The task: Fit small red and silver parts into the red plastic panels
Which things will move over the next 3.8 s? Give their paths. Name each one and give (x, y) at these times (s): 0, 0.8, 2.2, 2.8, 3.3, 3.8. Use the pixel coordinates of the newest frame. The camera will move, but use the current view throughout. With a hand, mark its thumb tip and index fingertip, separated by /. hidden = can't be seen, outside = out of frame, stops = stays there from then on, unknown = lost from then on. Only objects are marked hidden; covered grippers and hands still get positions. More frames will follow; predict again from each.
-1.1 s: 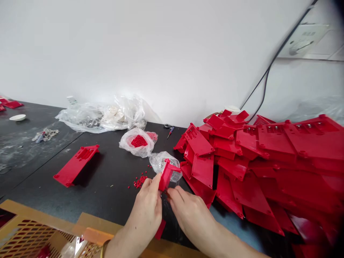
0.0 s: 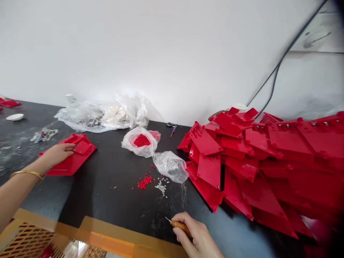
wooden-handled awl: (180, 226) (190, 218) (183, 228) (192, 218) (188, 218) (185, 220)
small red plastic part: hidden hidden (171, 223) (183, 211) (179, 210) (176, 214)
left hand: (72, 146)/(74, 148) (154, 179)/(156, 179) (171, 227)/(172, 220) (165, 197)/(166, 199) (168, 201)/(170, 204) (173, 208)/(171, 213)
right hand: (177, 229)/(174, 230) (186, 218)/(183, 220) (180, 230)/(175, 228) (187, 218)/(183, 216) (184, 218)/(180, 216) (181, 221)/(177, 219)

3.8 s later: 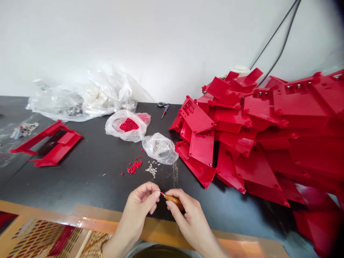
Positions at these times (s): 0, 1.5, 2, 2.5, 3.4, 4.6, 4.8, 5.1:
wooden-handled awl: (173, 200) hidden hidden hidden (170, 174) (170, 207) (177, 203) (177, 198)
red plastic panel: hidden (247, 82) (253, 74) (167, 157) (160, 165) (69, 163) (73, 162) (73, 162)
left hand: (160, 190)/(159, 194) (254, 74)/(248, 72) (255, 73)/(250, 75) (173, 154)/(176, 140) (151, 172)/(161, 167) (64, 156)/(69, 157) (58, 149)/(60, 150) (135, 163)/(137, 163)

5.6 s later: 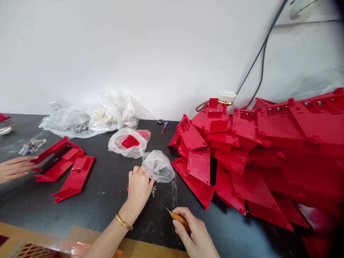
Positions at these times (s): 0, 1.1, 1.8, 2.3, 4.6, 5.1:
wooden-handled awl: (179, 219) (170, 232) (177, 221) (178, 221) hidden hidden
red plastic panel: (217, 118) (217, 118) (217, 118) (217, 118) (218, 117) (220, 111)
small red plastic part: hidden (158, 225) (167, 213) (167, 213) hidden hidden
left hand: (151, 176)/(153, 176) (155, 224)/(159, 221) (151, 195)/(153, 199) (152, 194)/(156, 196) (228, 111)/(215, 109) (226, 101)/(223, 106)
right hand: (174, 220)/(172, 218) (168, 236)/(161, 231) (173, 223)/(169, 220) (173, 222)/(170, 219) unknown

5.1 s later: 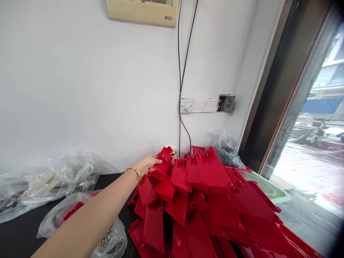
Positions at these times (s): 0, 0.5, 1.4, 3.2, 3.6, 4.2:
red plastic panel: (162, 163) outside outside hidden outside outside
left hand: (164, 156)/(164, 159) (100, 243)/(110, 227) outside unknown

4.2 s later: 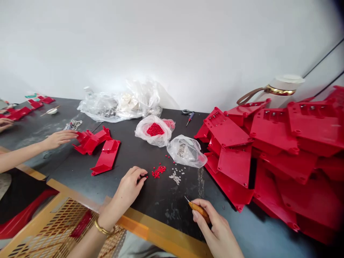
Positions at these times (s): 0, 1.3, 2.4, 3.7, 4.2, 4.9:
wooden-handled awl: (198, 209) (185, 218) (195, 208) hidden hidden (236, 197)
red plastic panel: (246, 112) (246, 112) (246, 112) (259, 106) (264, 100) (201, 188)
small red plastic part: hidden (173, 210) (185, 199) hidden hidden (218, 185)
left hand: (144, 177)/(147, 175) (172, 210)/(173, 203) (177, 188)/(175, 191) (265, 101)/(247, 97) (266, 104)/(253, 105) (197, 187)/(205, 176)
right hand: (195, 212)/(192, 209) (182, 219)/(177, 216) (193, 210)/(188, 206) unknown

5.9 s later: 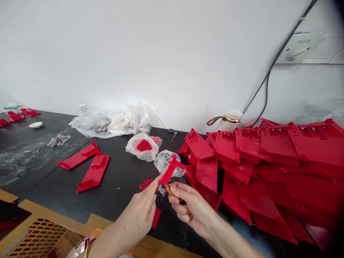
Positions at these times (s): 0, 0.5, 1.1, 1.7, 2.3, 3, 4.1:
wooden-handled awl: (171, 191) (178, 228) (190, 221) (185, 217) (183, 220) (183, 225) (181, 220)
red plastic panel: (165, 181) (79, 149) (88, 148) (88, 148) hidden hidden hidden
small red plastic part: hidden hidden hidden hidden (167, 206) (169, 214) (162, 204)
left hand: (156, 198)/(165, 176) (82, 148)/(81, 149) (141, 177)/(142, 177) (151, 185)/(152, 188) (166, 209)/(166, 201) (167, 213)/(166, 200) (163, 203)/(162, 204)
right hand: (169, 186)/(172, 193) (174, 227)/(172, 232) (186, 218)/(183, 220) (181, 216)/(178, 217) (180, 220)/(176, 218) (179, 227)/(175, 224) (177, 223)/(173, 215)

